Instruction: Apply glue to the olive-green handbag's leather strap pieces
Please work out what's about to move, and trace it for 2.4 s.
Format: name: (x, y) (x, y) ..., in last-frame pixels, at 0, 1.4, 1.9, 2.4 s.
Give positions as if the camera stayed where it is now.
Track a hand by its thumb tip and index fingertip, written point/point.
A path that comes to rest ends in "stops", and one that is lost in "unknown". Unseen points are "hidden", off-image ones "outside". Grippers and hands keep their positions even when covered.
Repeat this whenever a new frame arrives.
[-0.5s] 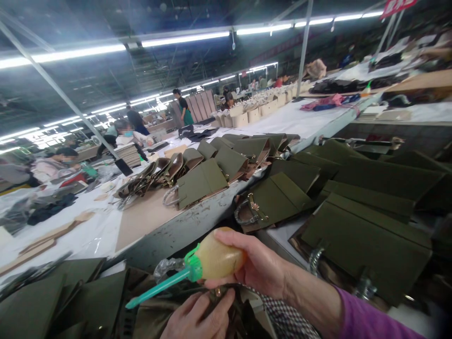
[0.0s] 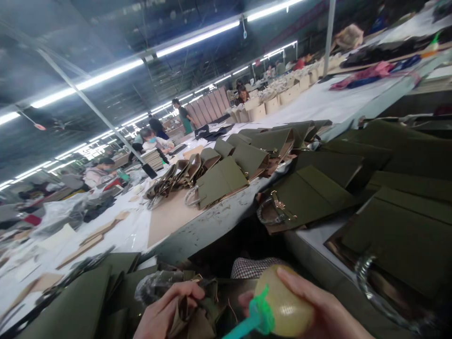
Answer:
glue squeeze bottle with green nozzle: (281, 301) (266, 298) hidden hidden
olive-green handbag with fabric lining: (199, 313) (213, 308) (184, 307) hidden
left hand: (195, 315)/(197, 307) (222, 307)/(220, 306) (181, 311)/(176, 298) unknown
right hand: (276, 264)/(259, 285) (264, 266)/(239, 286) unknown

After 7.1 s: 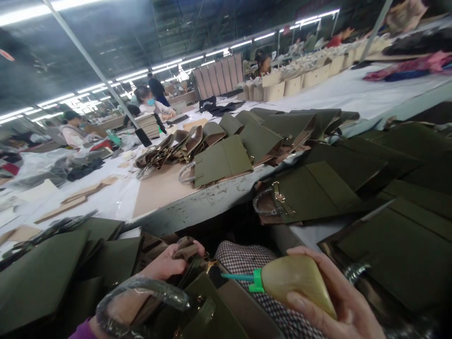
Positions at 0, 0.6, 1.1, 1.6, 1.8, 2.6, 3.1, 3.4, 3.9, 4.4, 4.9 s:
glue squeeze bottle with green nozzle: hidden (278, 260) (291, 277) (312, 297) (318, 303) (326, 315) (325, 312) (326, 313) (327, 295) (293, 288) (298, 300)
olive-green handbag with fabric lining: (198, 311) (206, 316) (203, 325) (206, 329) (207, 331) outside outside outside (216, 324) stops
left hand: (192, 268)/(199, 256) (203, 266)/(210, 255) (202, 268)/(210, 255) (203, 268)/(210, 252) (199, 267)/(207, 249) (208, 271)/(214, 261) (211, 280)/(217, 269) (209, 287)/(214, 275) (199, 320)/(210, 314) outside outside

